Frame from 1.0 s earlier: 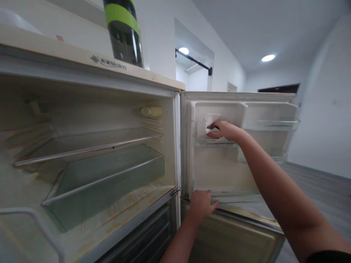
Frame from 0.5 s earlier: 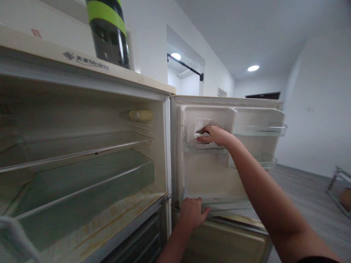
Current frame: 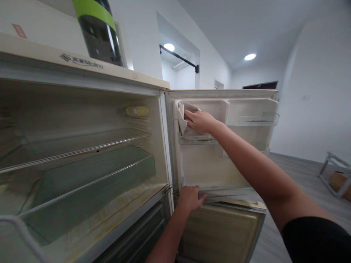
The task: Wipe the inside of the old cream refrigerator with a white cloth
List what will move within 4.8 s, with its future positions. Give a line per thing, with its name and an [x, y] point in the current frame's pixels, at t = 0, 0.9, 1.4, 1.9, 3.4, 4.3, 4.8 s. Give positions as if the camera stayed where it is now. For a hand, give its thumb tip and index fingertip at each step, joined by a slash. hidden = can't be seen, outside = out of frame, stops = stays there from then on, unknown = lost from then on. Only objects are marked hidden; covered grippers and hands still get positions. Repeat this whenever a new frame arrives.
white cloth: [188, 120] [183, 126] [195, 129] [274, 98] [243, 115] [252, 122] [238, 131]
left hand: [207, 195]/[197, 195] [206, 197]/[196, 197] [204, 199]/[195, 199] [203, 199]/[194, 199] [203, 198]/[194, 199] [199, 202]/[190, 202] [199, 202]/[190, 201]
right hand: [185, 121]/[184, 115] [188, 133]/[185, 120] [202, 127]/[197, 124] [294, 84]/[291, 82] [242, 114]/[245, 118] [252, 120]/[259, 123] [242, 137]/[232, 121]

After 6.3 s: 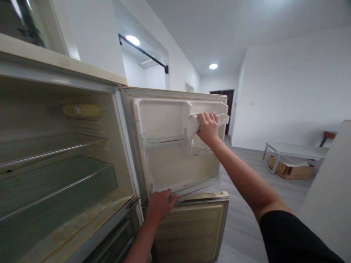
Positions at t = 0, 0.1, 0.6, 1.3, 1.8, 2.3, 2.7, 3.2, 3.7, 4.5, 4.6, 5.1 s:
white cloth: [197, 126] [199, 126] [202, 105] [179, 104] [156, 120] [174, 165] [205, 152] [206, 147] [196, 150] [193, 177] [186, 183] [220, 160]
large refrigerator door with clear shelves: [178, 145] [179, 145] [176, 142] [182, 145] [189, 149] [191, 151] [193, 152] [189, 146] [189, 146] [189, 146] [187, 147] [186, 146]
left hand: [177, 195]/[170, 199] [177, 196]/[170, 199] [178, 193]/[171, 196] [178, 195]/[171, 197] [171, 209]/[162, 207] unknown
right hand: [200, 126]/[197, 119] [200, 127]/[196, 119] [206, 112]/[210, 109] [176, 106]/[172, 101] [163, 117]/[160, 113] [169, 201]/[166, 199] [207, 152]/[203, 143] [208, 150]/[205, 144] [197, 153]/[197, 149] [196, 174]/[195, 168] [188, 178]/[192, 172] [219, 170]/[219, 172]

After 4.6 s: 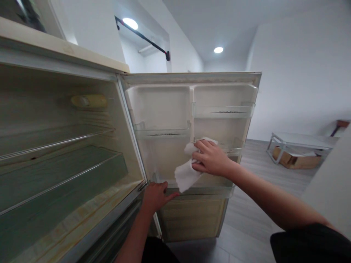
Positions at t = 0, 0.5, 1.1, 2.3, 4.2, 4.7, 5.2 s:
white cloth: [190, 168] [223, 147] [199, 167] [149, 159] [161, 166] [204, 173] [190, 168]
right hand: [192, 163]/[196, 158] [222, 157]/[221, 158] [197, 164]/[193, 163] [143, 162]/[149, 143] [165, 174]/[158, 172] [213, 177]/[214, 178] [192, 169]/[181, 169]

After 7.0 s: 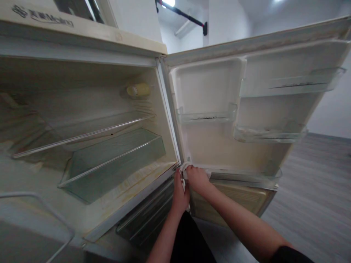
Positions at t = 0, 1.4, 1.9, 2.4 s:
white cloth: [188, 172] [274, 183] [202, 189] [228, 199]
large refrigerator door with clear shelves: [236, 121] [233, 121] [234, 120] [243, 124]
left hand: [187, 183]/[180, 170] [201, 180]/[202, 171] [201, 180]/[202, 171] [196, 184]/[198, 175]
right hand: [191, 172]/[189, 171] [275, 180]/[272, 174] [197, 181]/[195, 177] [238, 192]/[237, 191]

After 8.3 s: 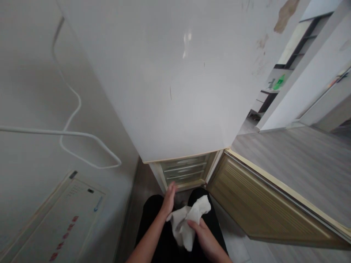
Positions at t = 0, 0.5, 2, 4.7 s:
white cloth: [188, 221] [199, 234] hidden [217, 227]
white freezer drawer: [184, 164] [184, 164] [183, 165] [193, 184]
right hand: [189, 219]/[184, 215] [200, 242]/[199, 230] unknown

